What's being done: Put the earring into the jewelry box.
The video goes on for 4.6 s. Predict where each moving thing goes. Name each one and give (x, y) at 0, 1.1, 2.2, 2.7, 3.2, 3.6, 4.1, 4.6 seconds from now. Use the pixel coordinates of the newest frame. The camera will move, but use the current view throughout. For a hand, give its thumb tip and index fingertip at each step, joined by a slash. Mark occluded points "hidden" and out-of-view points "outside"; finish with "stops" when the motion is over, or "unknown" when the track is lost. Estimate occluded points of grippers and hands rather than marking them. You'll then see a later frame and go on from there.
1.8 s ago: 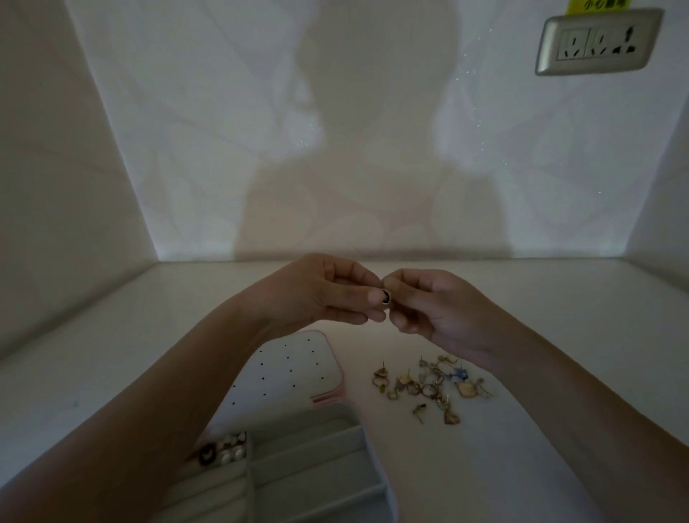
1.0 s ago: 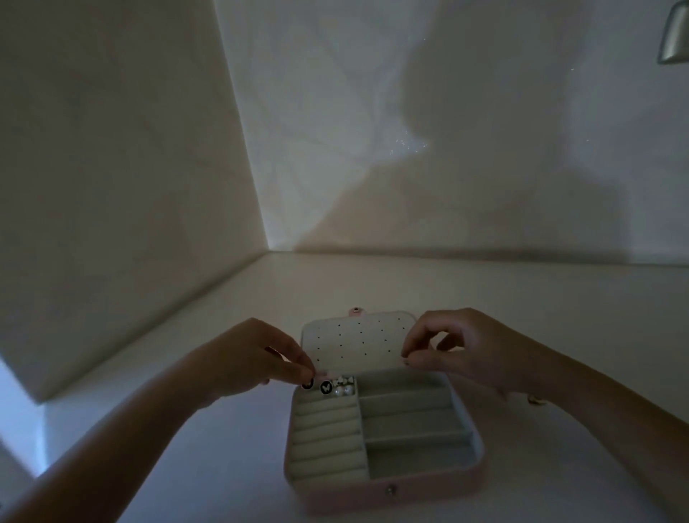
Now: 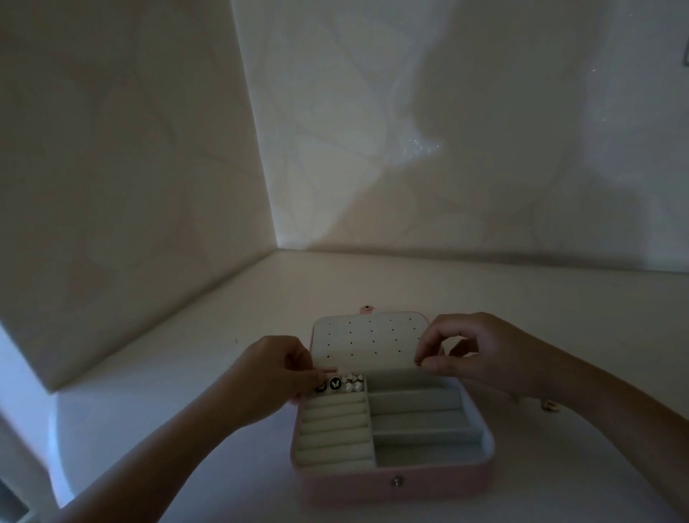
round black earring with white motif: (321, 386) (349, 360) stops
black square earring: hidden (497, 363) (424, 318) (364, 335) (343, 362) (345, 359) (343, 365) (343, 367)
left hand: (325, 374)/(308, 378) (348, 331)/(342, 328) (431, 335)/(426, 311) (359, 331)/(370, 329) (349, 357)/(351, 361) (350, 350)/(341, 359) (344, 358)/(333, 365) (346, 364)/(335, 360)
right hand: (419, 367)/(414, 362) (488, 360)/(490, 348) (421, 319)/(431, 343) (433, 302)/(453, 314) (426, 329)/(435, 335) (426, 332)/(438, 341) stops

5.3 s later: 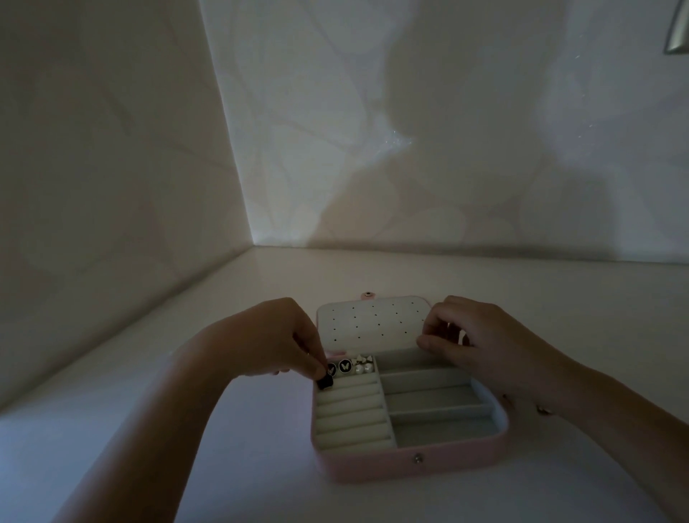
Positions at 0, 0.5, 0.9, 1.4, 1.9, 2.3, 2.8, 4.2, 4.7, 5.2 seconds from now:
black square earring: hidden hidden (562, 384) (576, 388) (541, 327) (442, 330) (426, 323) (345, 381) stops
left hand: (328, 372)/(328, 372) (332, 368)/(328, 368) (448, 375)/(465, 349) (468, 404)/(484, 393) (444, 353)/(469, 332) (442, 344)/(440, 318) (427, 332)/(434, 301) (353, 365)/(356, 375) (350, 367)/(363, 370) (362, 380)/(361, 377)
right hand: (416, 338)/(426, 343) (415, 339)/(425, 344) (496, 322)/(485, 323) (561, 396)/(562, 382) (524, 329)/(526, 320) (434, 331)/(434, 332) (414, 313)/(410, 325) (409, 333)/(416, 347) stops

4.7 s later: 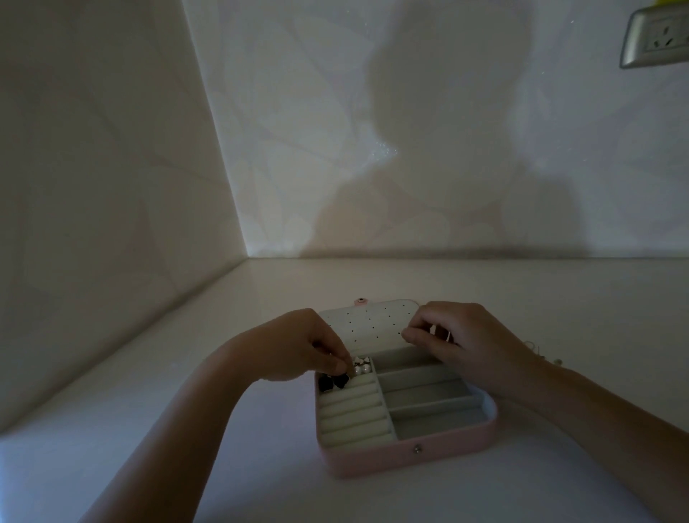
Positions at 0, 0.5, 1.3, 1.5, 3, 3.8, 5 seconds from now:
small dark diamond-shaped stud earring: hidden hidden hidden hidden (464, 348) (405, 337) (388, 344)
left hand: (348, 368)/(361, 369) (360, 379)/(359, 376) (355, 367)/(354, 370) (357, 369)/(356, 370) (384, 362)/(388, 360) (341, 363)/(344, 357) (389, 338)/(396, 339)
right hand: (403, 333)/(407, 344) (403, 331)/(409, 343) (402, 333)/(409, 345) (401, 333)/(408, 345) (463, 342)/(462, 337) (403, 352)/(404, 338) (389, 356)/(391, 348)

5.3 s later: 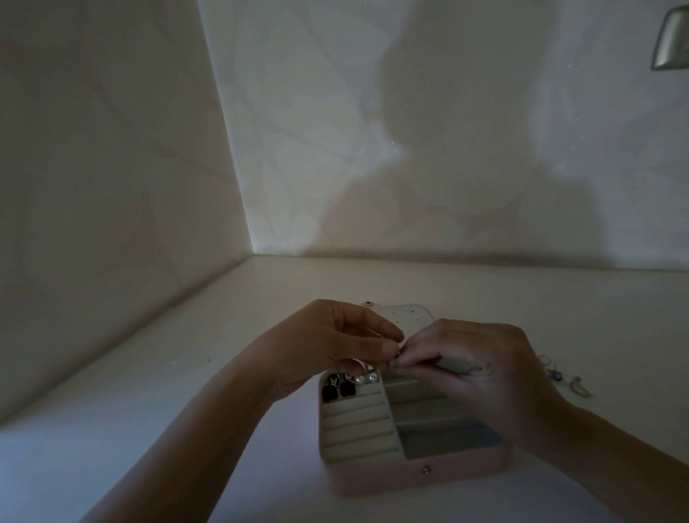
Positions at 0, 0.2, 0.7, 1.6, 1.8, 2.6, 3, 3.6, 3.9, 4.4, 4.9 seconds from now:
small dark diamond-shaped stud earring: (397, 353) (399, 359) (352, 374) (377, 391) (377, 388) (378, 391) (378, 388) (370, 391) (372, 400) stops
left hand: (396, 357)/(402, 348) (392, 364)/(397, 354) (349, 367)/(359, 366) (379, 378)/(389, 377) (380, 376)/(390, 376) (382, 377)/(384, 368) (385, 378)/(395, 378) (375, 377)/(384, 383) (380, 384)/(388, 392) (386, 383)/(386, 364) (387, 386)/(382, 381)
right hand: (399, 367)/(396, 360) (398, 373)/(403, 366) (393, 366)/(400, 345) (414, 346)/(417, 337) stops

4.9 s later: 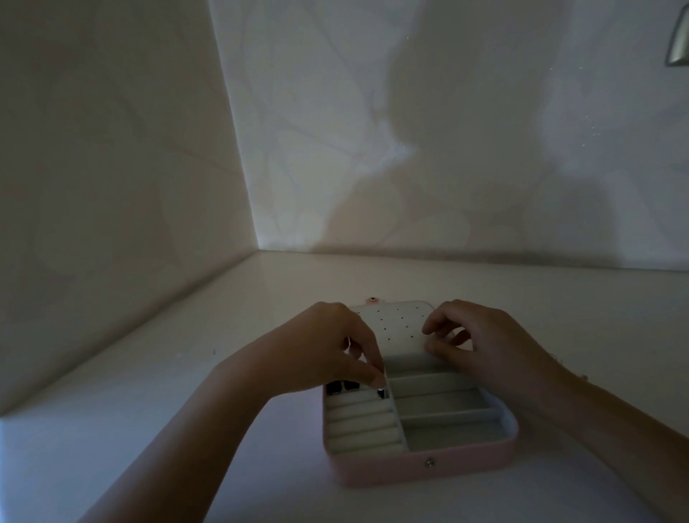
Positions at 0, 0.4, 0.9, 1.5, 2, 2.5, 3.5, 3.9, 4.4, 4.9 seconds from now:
left hand: (392, 380)/(388, 375) (391, 383)/(395, 377) (397, 378)/(387, 370) (388, 345)/(361, 364) (451, 391)/(463, 373) (440, 415)/(446, 410) (438, 411)/(440, 401) (437, 407)/(434, 390) (434, 415)/(432, 404) (432, 419)/(430, 406)
right hand: (424, 344)/(423, 334) (425, 345)/(422, 335) (426, 345)/(423, 336) (428, 341)/(424, 330) (529, 331)/(513, 329) (539, 369)/(528, 356) (545, 359)/(540, 353) (549, 374)/(523, 363) (546, 383)/(532, 363) (515, 379)/(505, 372)

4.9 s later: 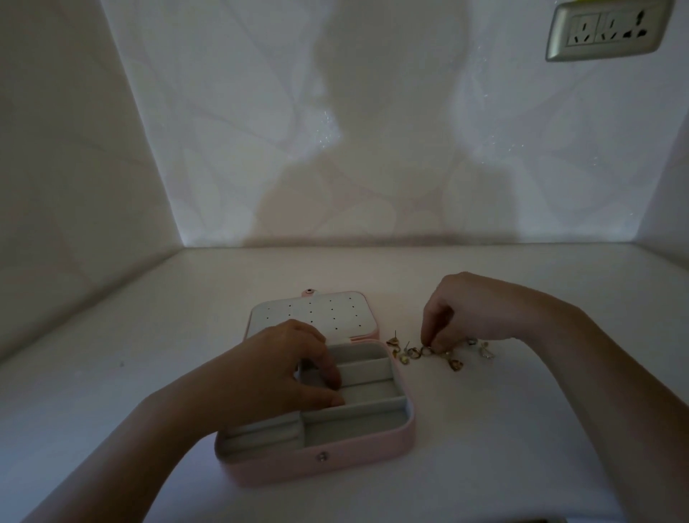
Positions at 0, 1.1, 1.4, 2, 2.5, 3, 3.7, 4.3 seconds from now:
small gold stud earring: (430, 348) (354, 316) (347, 311) (334, 315) (332, 312) (275, 338) (234, 399) (231, 406)
left hand: (347, 401)/(344, 390) (345, 335)/(352, 310) (348, 315)/(353, 308) (331, 311)/(341, 322) (329, 310)/(340, 316) (277, 332)/(285, 339) (248, 387)/(250, 386) (253, 393)/(233, 370)
right hand: (427, 352)/(418, 348) (359, 320)/(370, 300) (354, 315)/(380, 298) (344, 318)/(334, 314) (345, 320)/(366, 305) (338, 315)/(339, 317) (328, 340)/(331, 342) (330, 342)/(335, 344)

